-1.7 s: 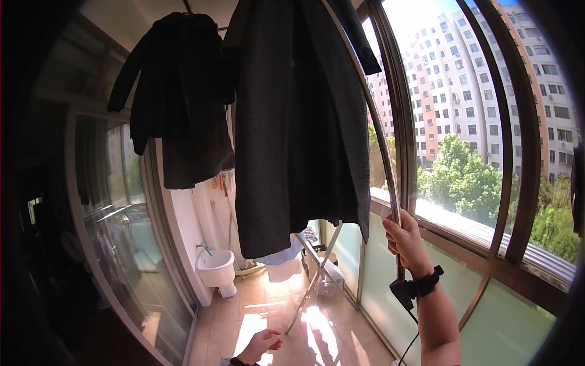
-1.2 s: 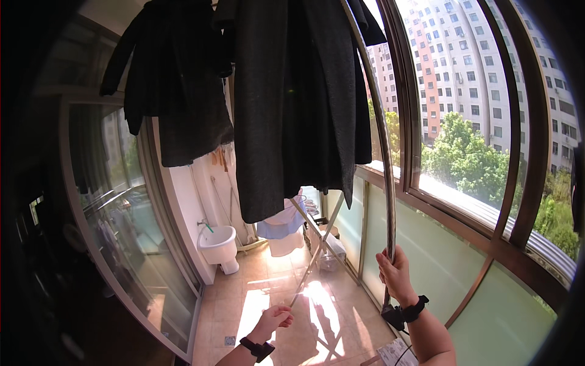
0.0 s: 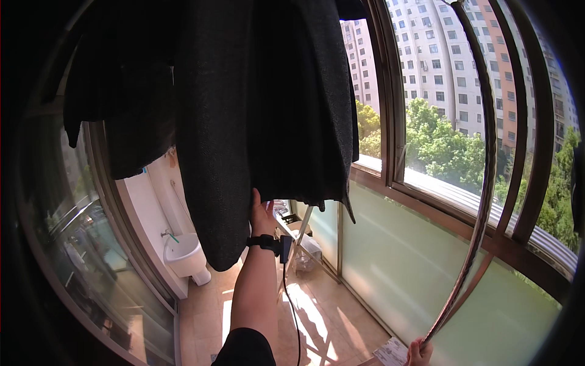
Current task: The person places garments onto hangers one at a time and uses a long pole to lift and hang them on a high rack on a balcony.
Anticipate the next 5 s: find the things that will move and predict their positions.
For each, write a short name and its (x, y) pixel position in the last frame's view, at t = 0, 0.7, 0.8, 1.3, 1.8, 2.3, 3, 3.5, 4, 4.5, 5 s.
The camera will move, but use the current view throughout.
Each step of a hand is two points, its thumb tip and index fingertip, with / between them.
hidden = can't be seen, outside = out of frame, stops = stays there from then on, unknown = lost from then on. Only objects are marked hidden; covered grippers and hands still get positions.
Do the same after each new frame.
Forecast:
long metal forked pole: (483, 220) (361, 226) (352, 228) (326, 206) (383, 222) (504, 261) (532, 323) (532, 316) (527, 313) (526, 310) (535, 298)
long dark grey coat: (261, 96) (210, 114) (216, 114) (233, 96) (263, 90) (257, 43) stops
left hand: (251, 190)/(260, 190) (171, 228)/(185, 209) (165, 230)/(179, 211) (167, 240)/(180, 224) (194, 259)/(213, 245) (303, 317)/(306, 313) unknown
right hand: (411, 343)/(412, 350) (360, 342)/(361, 347) (355, 340)/(356, 345) (334, 311)/(341, 313) (378, 329)/(380, 332) (456, 355)/(456, 354) (501, 354)/(500, 357) (510, 336)/(510, 338) (512, 327)/(512, 331) (510, 325)/(517, 324) (488, 334)/(497, 327)

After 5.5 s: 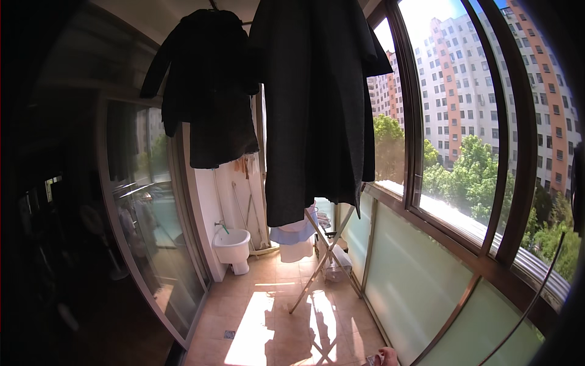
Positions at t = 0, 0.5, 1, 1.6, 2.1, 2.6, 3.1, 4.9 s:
right hand: (378, 357)/(383, 350) outside outside (192, 355)/(193, 354) (133, 357)/(132, 357) (100, 350)/(99, 349) (71, 326)/(71, 327) unknown

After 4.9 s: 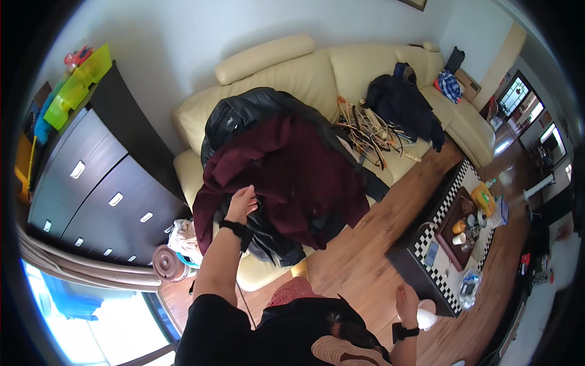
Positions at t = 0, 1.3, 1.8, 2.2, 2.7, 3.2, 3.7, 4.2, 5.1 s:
maroon jacket: (288, 178) (301, 158) (319, 171) (321, 173) (310, 185) (308, 196) stops
gold hanger with orange tips: hidden hidden hidden hidden (358, 137) (358, 137) (358, 137) (356, 137) (366, 119)
left hand: (255, 189)/(255, 189) (332, 101)/(326, 108) (322, 163)/(310, 151) (300, 164)/(302, 144) (312, 173)/(306, 161) (319, 191)/(310, 185) (321, 201)/(314, 196) (317, 202)/(313, 198) (315, 198)/(313, 192)
right hand: (398, 291)/(400, 289) (338, 118)/(336, 109) (371, 118)/(360, 116) (370, 141)/(364, 141) (350, 160)/(352, 161) (381, 166)/(381, 165) (376, 162)/(374, 158) (376, 163)/(375, 157) (373, 146)/(376, 144)

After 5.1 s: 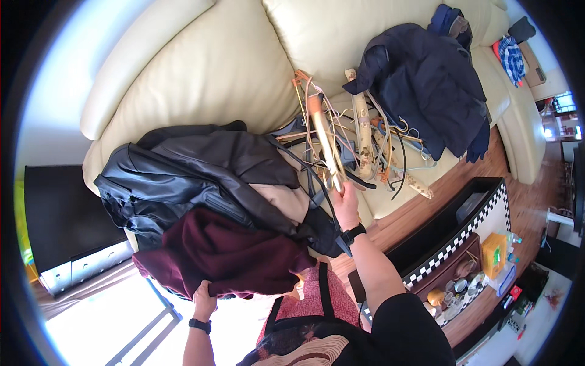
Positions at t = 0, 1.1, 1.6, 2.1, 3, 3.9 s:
maroon jacket: (229, 256) (162, 293) (162, 306) (163, 316) (142, 325) (155, 335)
gold hanger with orange tips: (324, 146) (204, 332) (185, 346) (188, 317) (104, 295) (130, 331)
left hand: (212, 292)/(210, 285) (200, 312)/(193, 299) (182, 292)/(156, 284) (148, 305)/(134, 298) (131, 352)/(107, 353) (121, 349)/(104, 338)
right hand: (334, 191)/(341, 186) (219, 312)/(217, 309) (193, 333)/(191, 329) (187, 316)/(182, 314) (92, 331)/(80, 328) (189, 325)/(185, 301)

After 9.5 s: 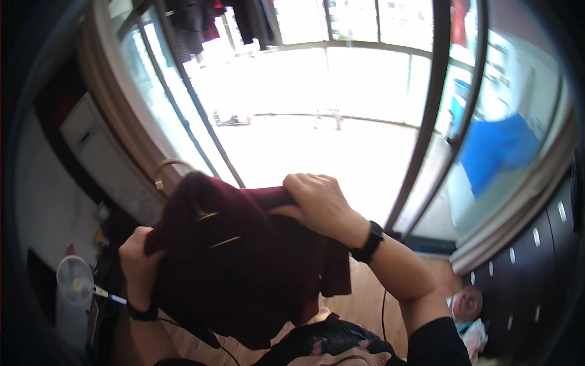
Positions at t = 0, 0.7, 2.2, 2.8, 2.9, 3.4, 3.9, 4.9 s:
long metal forked pole: hidden (345, 89) (345, 89) (345, 89) (345, 89) (347, 85) (339, 77) (312, 84)
maroon jacket: (242, 261) (273, 150) (323, 79) (312, 84) (313, 81) (311, 75) (315, 66) (313, 61)
gold hanger with orange tips: (210, 220) (213, 111) (298, 57) (289, 68) (292, 67) (293, 60) (303, 57) (306, 50)
left hand: (167, 246)/(152, 237) (192, 158)/(192, 165) (290, 73)/(287, 76) (290, 74)/(289, 73) (294, 72)/(293, 70) (299, 66)/(297, 63) (302, 59)/(300, 57) (303, 53)/(299, 52)
right hand: (271, 213)/(289, 194) (303, 121)/(305, 111) (330, 70)/(331, 66) (342, 77)/(343, 78) (345, 82)/(346, 83) (343, 81)/(348, 79) (339, 80)/(340, 80) (334, 85)/(334, 86)

